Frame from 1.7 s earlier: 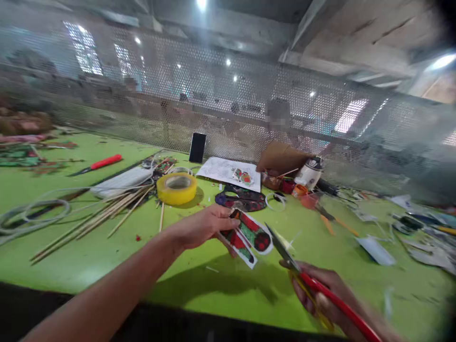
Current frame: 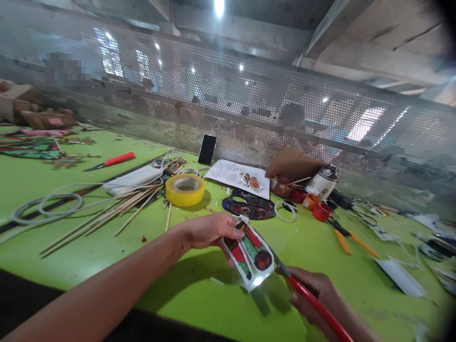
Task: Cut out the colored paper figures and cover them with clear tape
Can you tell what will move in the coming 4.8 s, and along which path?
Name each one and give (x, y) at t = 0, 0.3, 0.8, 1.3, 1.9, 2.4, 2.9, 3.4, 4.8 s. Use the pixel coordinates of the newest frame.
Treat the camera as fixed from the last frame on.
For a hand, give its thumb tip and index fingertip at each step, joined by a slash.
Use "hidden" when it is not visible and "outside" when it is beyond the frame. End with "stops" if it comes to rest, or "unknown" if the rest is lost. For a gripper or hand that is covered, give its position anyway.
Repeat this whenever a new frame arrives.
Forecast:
red and yellow scissors: (296, 283) (290, 305) (272, 259) (265, 273) (271, 278) (299, 241) (301, 254) (313, 261) (313, 261)
large red and green paper cutout: (248, 253) (211, 215) (241, 174) (244, 175) stops
strip of clear tape: (268, 244) (268, 244) (268, 244) (268, 244) (292, 234) (261, 235) (262, 282) (324, 338) (226, 183)
left hand: (246, 238)/(247, 248) (209, 207)/(213, 207) (243, 164)/(241, 166) unknown
right hand: (285, 290)/(272, 279) (292, 327)/(276, 299) (269, 264)/(264, 254) (272, 281)/(262, 266) (276, 281)/(269, 274) (298, 241)/(293, 233) (304, 250)/(301, 240) (276, 256)/(270, 263) (239, 327)/(226, 311)

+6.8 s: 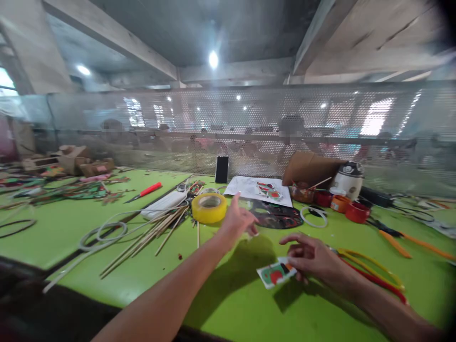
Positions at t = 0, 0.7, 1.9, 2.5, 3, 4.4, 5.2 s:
large red and green paper cutout: (265, 187) (265, 187) (265, 187) (265, 187) (265, 187) (265, 187) (280, 186)
small rectangular green and red paper cutout: (276, 273) (296, 205) (289, 246) (284, 256) (281, 256) (277, 259) (276, 259)
strip of clear tape: (246, 220) (279, 246) (256, 257) (273, 272) (273, 262) stops
left hand: (255, 221)/(239, 195) (271, 219)/(268, 221) (264, 246)/(268, 250) (260, 238)/(258, 238) (256, 221)/(255, 228) unknown
right hand: (288, 260)/(283, 250) (314, 228)/(305, 213) (299, 231)/(304, 246) (291, 238)/(299, 254) (288, 243)/(296, 256) (288, 247)/(293, 259) (288, 248)/(292, 259)

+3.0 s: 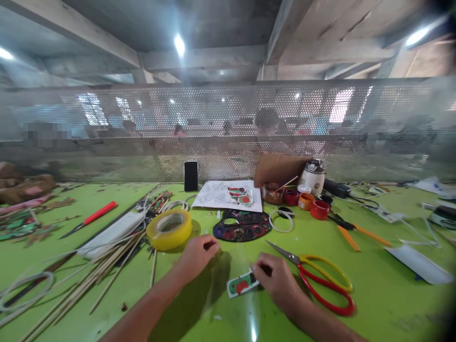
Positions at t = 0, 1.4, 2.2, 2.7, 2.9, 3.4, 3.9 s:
large red and green paper cutout: (237, 192) (237, 192) (250, 193) (251, 194) (250, 195) (256, 194) hidden
orange and green paper cutout: (245, 200) (245, 200) (245, 200) (245, 200) (245, 200) (245, 200) (264, 207)

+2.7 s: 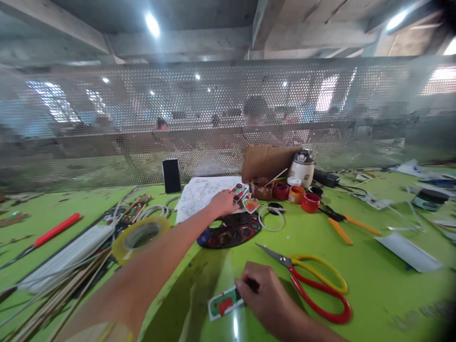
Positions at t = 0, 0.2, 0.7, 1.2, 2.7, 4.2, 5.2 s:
small rectangular green and red paper cutout: (225, 303) (225, 303) (225, 302) (225, 303) (226, 302) (246, 262) (263, 238)
strip of clear tape: (214, 321) (214, 321) (214, 321) (214, 321) (214, 321) (224, 326) (221, 273)
orange and green paper cutout: (251, 205) (251, 205) (251, 205) (254, 205) (229, 205) stops
tiny green and red paper cutout: hidden hidden hidden hidden (216, 193) (214, 206) (214, 206)
left hand: (238, 205)/(235, 197) (235, 205)/(233, 199) (247, 204)/(245, 198) (249, 200)/(247, 195) (223, 184)/(221, 183) (201, 303)/(200, 292) (201, 263)/(196, 261)
right hand: (240, 282)/(247, 295) (240, 282)/(246, 297) (240, 283)/(246, 296) (239, 283)/(246, 297) (240, 282)/(244, 297) (253, 266)/(256, 248) (278, 247)/(278, 235)

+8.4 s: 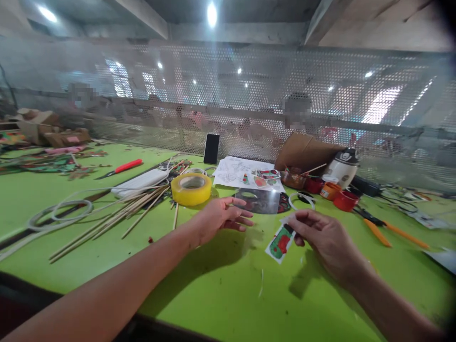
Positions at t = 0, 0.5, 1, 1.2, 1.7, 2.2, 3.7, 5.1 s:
small rectangular green and red paper cutout: (281, 240) (290, 238) (283, 243) (279, 243) (274, 251) (277, 237) (270, 228) (271, 226)
strip of clear tape: (261, 206) (264, 209) (266, 207) (265, 208) (266, 211) (272, 206) (258, 206) (258, 204)
left hand: (245, 211)/(246, 206) (249, 217)/(250, 213) (252, 217)/(253, 214) (249, 217)/(251, 212) (257, 222)/(259, 215) (264, 233)/(267, 224) (272, 233)/(264, 240) (265, 229)/(269, 237)
right hand: (287, 221)/(287, 224) (299, 211)/(297, 216) (286, 218)/(285, 225) (284, 220)/(284, 226) (277, 225)/(276, 231) (287, 215)/(285, 222) (265, 231)/(269, 245) (268, 230)/(269, 243)

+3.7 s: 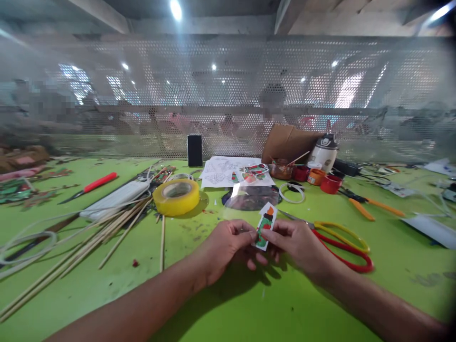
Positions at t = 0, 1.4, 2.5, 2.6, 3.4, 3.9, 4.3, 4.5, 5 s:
small rectangular green and red paper cutout: (264, 226) (265, 224) (267, 222) (266, 222) (266, 225) (265, 230) (265, 232) (259, 234) (255, 242)
strip of clear tape: (249, 205) (249, 203) (249, 205) (249, 206) (251, 200) (256, 215) (263, 230) (259, 234) (255, 242)
left hand: (267, 232)/(260, 240) (259, 229)/(265, 235) (264, 231)/(267, 237) (267, 234)/(267, 238) (265, 237)/(265, 240) (257, 241)/(257, 241) (258, 247)/(255, 243) (251, 246)/(248, 243) (240, 250)/(239, 246)
right hand: (259, 231)/(265, 244) (263, 229)/(265, 242) (259, 226)/(267, 240) (260, 226)/(269, 240) (269, 218)/(271, 231) (270, 222)/(272, 231) (273, 223)/(273, 235) (269, 228)/(273, 242) (271, 233)/(276, 245)

